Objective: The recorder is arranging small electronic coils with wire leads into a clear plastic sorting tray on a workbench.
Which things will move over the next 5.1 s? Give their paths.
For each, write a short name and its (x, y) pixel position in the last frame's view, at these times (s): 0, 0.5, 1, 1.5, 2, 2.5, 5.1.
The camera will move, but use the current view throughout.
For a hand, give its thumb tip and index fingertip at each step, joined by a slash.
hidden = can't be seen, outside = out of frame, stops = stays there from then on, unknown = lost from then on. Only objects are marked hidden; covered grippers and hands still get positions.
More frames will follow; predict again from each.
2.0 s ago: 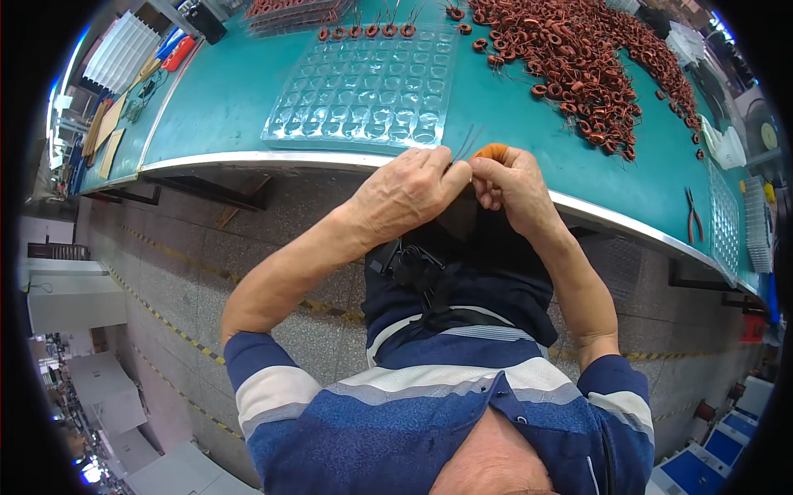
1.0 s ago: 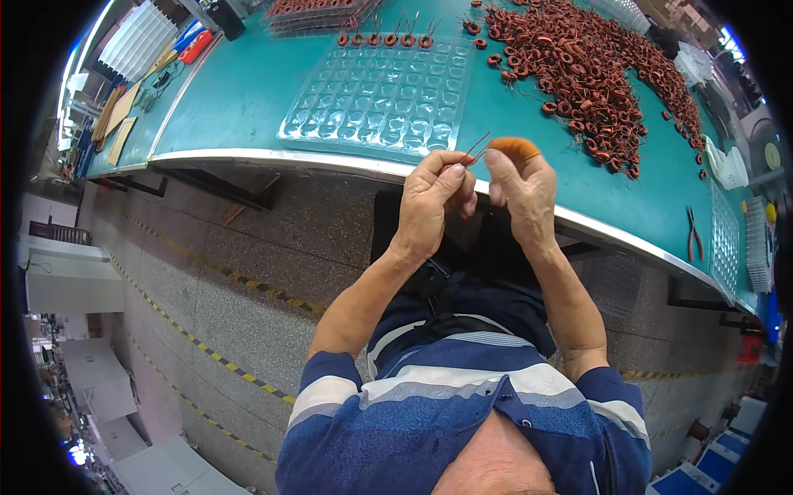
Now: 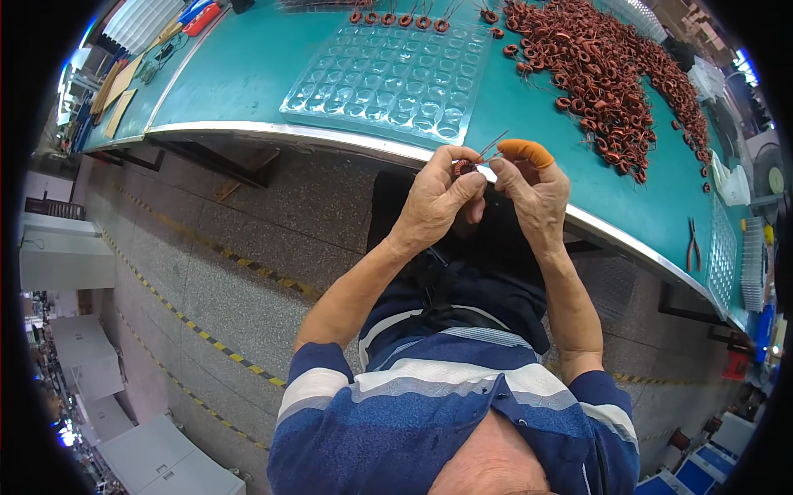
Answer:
copper wire coil with leads: (466, 168) (462, 161) (474, 21) (461, 28) stops
copper wire coil with leads: (497, 33) (497, 33) (497, 33) (497, 33) (491, 41) (480, 53) (500, 141)
left hand: (481, 173)/(480, 161) (478, 164)/(475, 151) (457, 116)/(445, 90) (455, 115)/(449, 99) (455, 115)/(450, 102) (459, 80)/(444, 62) (504, 149)/(506, 130)
right hand: (496, 160)/(501, 150) (509, 153)/(513, 134) (492, 8)/(490, 6) (506, 9)/outside (505, 32)/(507, 28) (503, 45)/(491, 49) (537, 127)/(513, 138)

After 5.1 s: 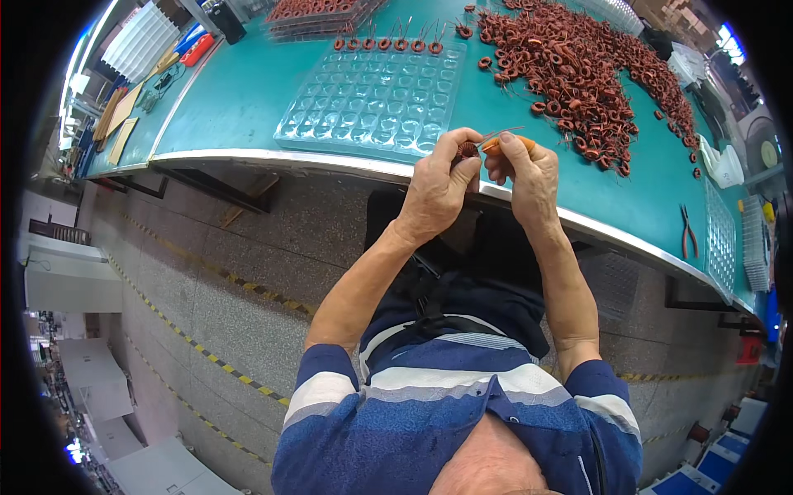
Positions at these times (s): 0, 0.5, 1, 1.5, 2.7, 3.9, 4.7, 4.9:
copper wire coil with leads: (467, 150) (460, 152) (449, 164) (443, 160) (454, 161) (443, 174) (443, 178) (448, 185)
left hand: (476, 158)/(477, 140) (470, 158)/(470, 140) (462, 164)/(470, 163) (453, 160)/(461, 157) (460, 160)/(468, 146) (460, 177)/(458, 175) (452, 179)/(455, 170) (459, 185)/(460, 175)
right hand: (506, 133)/(485, 147) (496, 132)/(480, 144) (487, 151)/(478, 154) (497, 144)/(498, 139) (489, 151)/(489, 150) (500, 152)/(487, 153) (499, 162)/(486, 157) (482, 167)/(482, 154)

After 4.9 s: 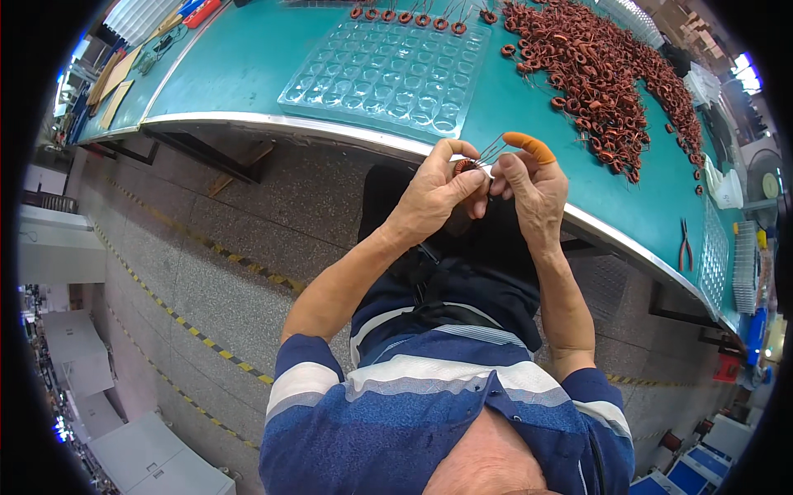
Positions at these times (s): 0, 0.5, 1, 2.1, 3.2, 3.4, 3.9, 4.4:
copper wire coil with leads: (466, 168) (467, 171) (490, 26) (477, 34) stops
left hand: (479, 169)/(479, 159) (480, 176)/(473, 169) (458, 122)/(449, 96) (453, 120)/(449, 105) (448, 117)/(445, 107) (450, 120)/(447, 109) (439, 117)/(439, 105) (456, 112)/(454, 99)
right hand: (505, 154)/(504, 141) (487, 151)/(488, 144) (507, 15)/(505, 13) (497, 11)/outside (547, 4)/outside (505, 14)/(501, 8) outside (590, 32)/(587, 33)

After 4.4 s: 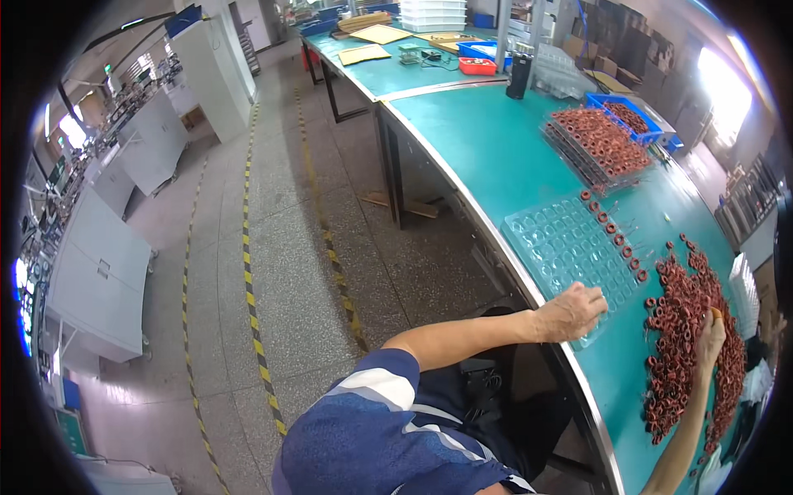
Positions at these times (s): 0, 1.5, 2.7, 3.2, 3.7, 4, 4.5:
copper wire coil with leads: hidden (613, 347) (610, 334) (597, 338) (595, 342) (592, 344) (590, 355)
left hand: (593, 320)/(599, 311) (616, 362)/(625, 346) (617, 345)/(616, 336) (605, 345)/(607, 346) (600, 354)/(604, 343) (599, 355)/(602, 344) (592, 350)/(587, 357)
right hand: (707, 307)/(704, 306) (630, 358)/(634, 355) (622, 352)/(627, 357) (627, 347)/(611, 352) (617, 359)/(601, 358) (624, 353)/(610, 351) (610, 353)/(600, 356)

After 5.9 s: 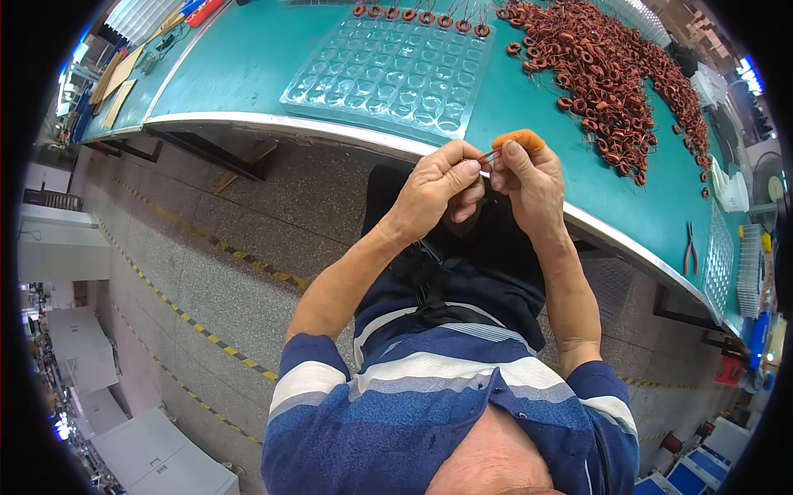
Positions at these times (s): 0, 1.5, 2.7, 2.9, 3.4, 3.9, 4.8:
copper wire coil with leads: (477, 162) (461, 154) (479, 161) (477, 157) (461, 171) (492, 40) (477, 40)
left hand: (473, 161)/(485, 170) (471, 169)/(470, 149) (472, 161)/(477, 163) (470, 161)/(476, 162) (472, 176)/(474, 163) (438, 100)/(427, 67) (426, 144)/(426, 117)
right hand: (509, 143)/(492, 140) (491, 152)/(491, 158) (495, 155)/(493, 142) (495, 145)/(482, 150) (489, 143)/(476, 145) (506, 21)/(507, 28) (515, 59)/(514, 43)

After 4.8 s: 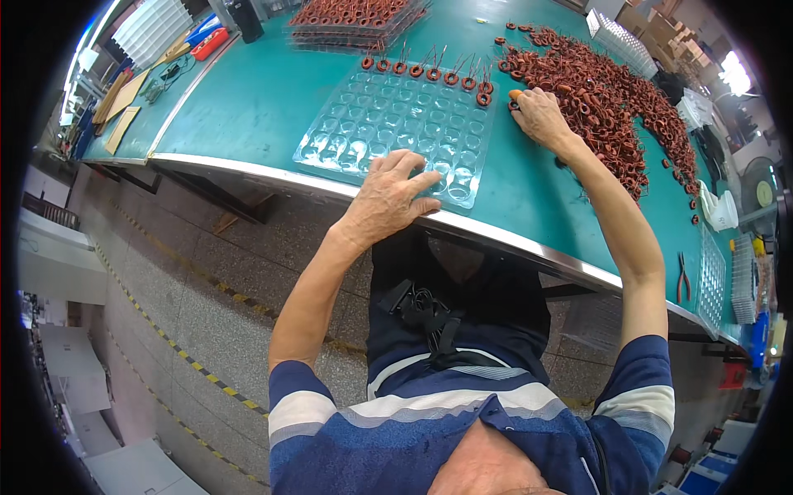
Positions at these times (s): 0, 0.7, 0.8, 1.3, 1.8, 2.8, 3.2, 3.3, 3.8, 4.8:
copper wire coil with leads: (514, 105) (517, 116) (508, 124) (484, 177) (482, 176) (478, 177) (497, 178) (508, 182) (509, 204) (489, 201)
left hand: (436, 206)/(436, 180) (466, 170)/(457, 140) (472, 155)/(466, 138) (488, 160)/(501, 168) (489, 179)/(490, 161) (490, 185)/(494, 165) (511, 188)/(513, 171) (518, 189)/(520, 170) (506, 195)/(509, 198) (502, 199)/(501, 193)
right hand: (515, 112)/(514, 95) (531, 109)/(532, 90) (521, 121)/(520, 96) (508, 159)/(504, 149) (505, 176)/(517, 176) (519, 181)/(506, 180) (553, 181)/(530, 182) (570, 179)/(547, 181) (550, 182)/(537, 185) (563, 204)/(547, 202)

